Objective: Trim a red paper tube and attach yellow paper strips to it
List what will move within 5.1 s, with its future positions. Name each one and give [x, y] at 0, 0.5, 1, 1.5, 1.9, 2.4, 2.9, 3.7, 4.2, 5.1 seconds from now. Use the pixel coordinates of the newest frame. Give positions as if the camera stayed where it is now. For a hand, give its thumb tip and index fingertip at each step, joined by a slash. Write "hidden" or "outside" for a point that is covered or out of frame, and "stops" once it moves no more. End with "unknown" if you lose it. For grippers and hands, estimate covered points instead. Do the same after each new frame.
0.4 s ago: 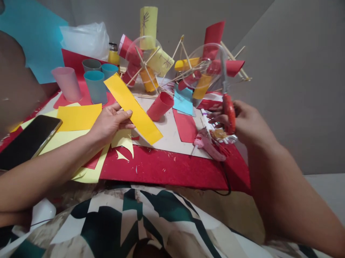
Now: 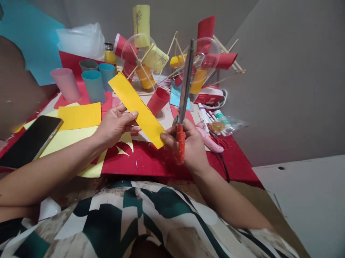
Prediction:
yellow paper strip: [137, 110] [127, 99] [101, 71] [98, 67] [106, 74] [107, 75] [107, 76] [116, 86] [119, 89] [121, 96]
scissors with orange and green handles: [181, 122] [181, 123] [172, 135] [163, 145] [162, 144] [161, 145] [161, 144] [158, 143] stops
left hand: [143, 114]/[141, 110] [147, 125]/[144, 120] [126, 101]/[125, 100] [129, 102]/[128, 101] [133, 104]/[134, 101] [133, 105]/[134, 102] [134, 106]/[135, 103] [140, 116]/[142, 115] [135, 111]/[139, 113] [138, 113]/[139, 115]

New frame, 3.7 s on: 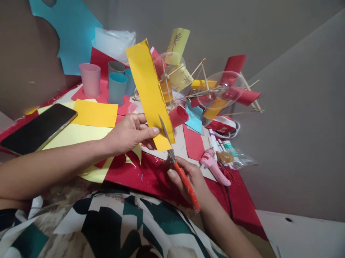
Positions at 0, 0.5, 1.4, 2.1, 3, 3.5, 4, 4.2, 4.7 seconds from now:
yellow paper strip: [151, 95] [151, 98] [152, 106] [154, 117] [157, 132] [158, 135] [158, 140] stops
scissors with orange and green handles: [175, 163] [174, 163] [173, 164] [179, 178] [179, 175] [177, 167] [174, 166] stops
left hand: [168, 132]/[166, 130] [161, 125]/[163, 127] [167, 128]/[164, 130] [167, 124]/[161, 127] [164, 120]/[161, 125] [160, 117]/[155, 125] [162, 124]/[159, 132] [162, 124]/[159, 132] [156, 118]/[155, 128]
right hand: [164, 170]/[172, 175] [163, 169]/[171, 177] [162, 169]/[168, 176] [160, 169]/[166, 175] [160, 171]/[160, 172] [164, 177]/[167, 180] [169, 173]/[174, 187] [171, 173]/[171, 185] [167, 170]/[172, 182]

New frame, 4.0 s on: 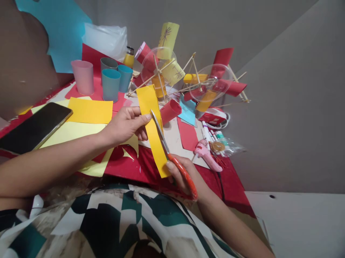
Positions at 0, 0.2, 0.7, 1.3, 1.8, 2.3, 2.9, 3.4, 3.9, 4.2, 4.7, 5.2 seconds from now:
yellow paper strip: [153, 132] [154, 131] [153, 130] [157, 133] [154, 134] [158, 145] [154, 157] [152, 140] [135, 130] [146, 134] [160, 140] [157, 146]
scissors with orange and green handles: [170, 156] [171, 155] [170, 155] [170, 154] [167, 152] [169, 151] [171, 150] [214, 130] [190, 119] [195, 121] stops
left hand: [156, 117]/[153, 124] [156, 116]/[154, 124] [150, 111]/[150, 120] [157, 115]/[154, 124] [156, 106]/[149, 116] [164, 115]/[154, 125] [163, 127]/[155, 133] [149, 118]/[148, 117] [151, 118]/[149, 115] [166, 127]/[160, 127] [174, 145]/[169, 140] [176, 140]/[172, 151]
right hand: [165, 162]/[170, 175] [167, 161]/[168, 174] [163, 159]/[168, 171] [161, 158]/[168, 169] [161, 158]/[167, 169] [162, 157]/[167, 167] [168, 153]/[166, 166] [202, 127]/[211, 137] [193, 118]/[195, 116] [193, 111]/[190, 112] [180, 139]/[177, 135] [175, 145]/[174, 144]

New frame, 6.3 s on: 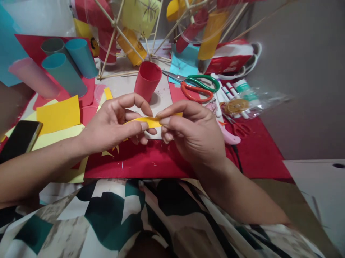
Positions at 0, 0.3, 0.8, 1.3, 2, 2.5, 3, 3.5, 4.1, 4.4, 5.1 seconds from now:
yellow paper strip: [144, 122] [149, 111] [164, 112] [161, 113] [137, 129] [138, 121] [131, 128] [140, 109] [141, 131] [141, 127] [138, 133]
left hand: [152, 126]/[151, 117] [158, 118]/[153, 109] [161, 115]/[161, 112] [148, 119]/[159, 124] [149, 128]/[145, 133] [146, 122]/[144, 128] [148, 122]/[146, 129] [141, 117]/[141, 114] [139, 131]/[140, 133] [141, 129]/[140, 134] [139, 135]/[136, 133]
right hand: [162, 122]/[162, 117] [165, 115]/[164, 106] [175, 113]/[175, 107] [163, 106]/[164, 122] [143, 123]/[157, 131] [151, 108]/[155, 130] [143, 117]/[154, 127] [162, 99]/[170, 116] [144, 114]/[147, 136] [139, 123]/[142, 141] [133, 134]/[139, 149]

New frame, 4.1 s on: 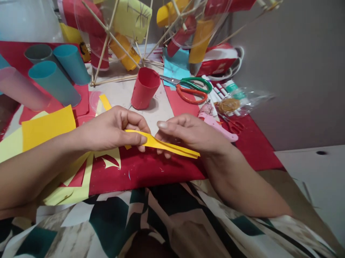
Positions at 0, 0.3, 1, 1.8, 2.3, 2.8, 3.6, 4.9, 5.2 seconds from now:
yellow paper strip: [151, 141] [151, 137] [148, 144] [148, 154] [149, 156] [149, 147] [157, 152] [162, 150] [162, 154]
left hand: [149, 142]/[150, 143] [151, 139]/[150, 145] [149, 145]/[145, 144] [153, 147]/[143, 164] [150, 158]/[139, 162] [140, 149]/[137, 149] [142, 153]/[139, 155] [140, 146]/[138, 150] [138, 152]/[139, 157]
right hand: [156, 125]/[157, 145] [151, 134]/[152, 151] [144, 146]/[151, 160] [147, 159]/[150, 170] [146, 159]/[152, 171] [151, 149]/[155, 160] [146, 151]/[155, 159] [144, 148]/[148, 156] [145, 153]/[150, 159]

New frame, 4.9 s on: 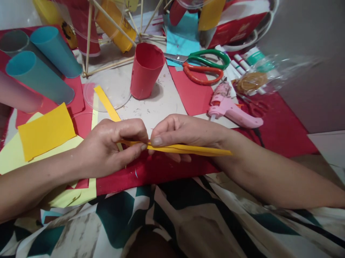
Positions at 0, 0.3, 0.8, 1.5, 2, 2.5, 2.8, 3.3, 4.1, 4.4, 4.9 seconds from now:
yellow paper strip: [170, 148] [170, 153] [170, 154] [175, 155] [183, 152] [182, 143] [183, 151] [186, 150] [187, 156] stops
left hand: [143, 146]/[141, 150] [142, 152]/[143, 157] [147, 156]/[148, 162] [146, 157]/[146, 156] [146, 154]/[148, 147] [143, 136]/[141, 134] [148, 142]/[147, 141] [144, 140]/[140, 138] [146, 147]/[139, 157] [149, 150]/[140, 159] [147, 145]/[136, 160]
right hand: [148, 149]/[154, 156] [150, 153]/[156, 159] [151, 152]/[156, 161] [151, 155]/[162, 161] [150, 149]/[156, 157] [152, 139]/[156, 148] [146, 146]/[155, 152] [146, 146]/[154, 150] [148, 153]/[157, 158] [144, 154]/[154, 159] [145, 153]/[155, 156]

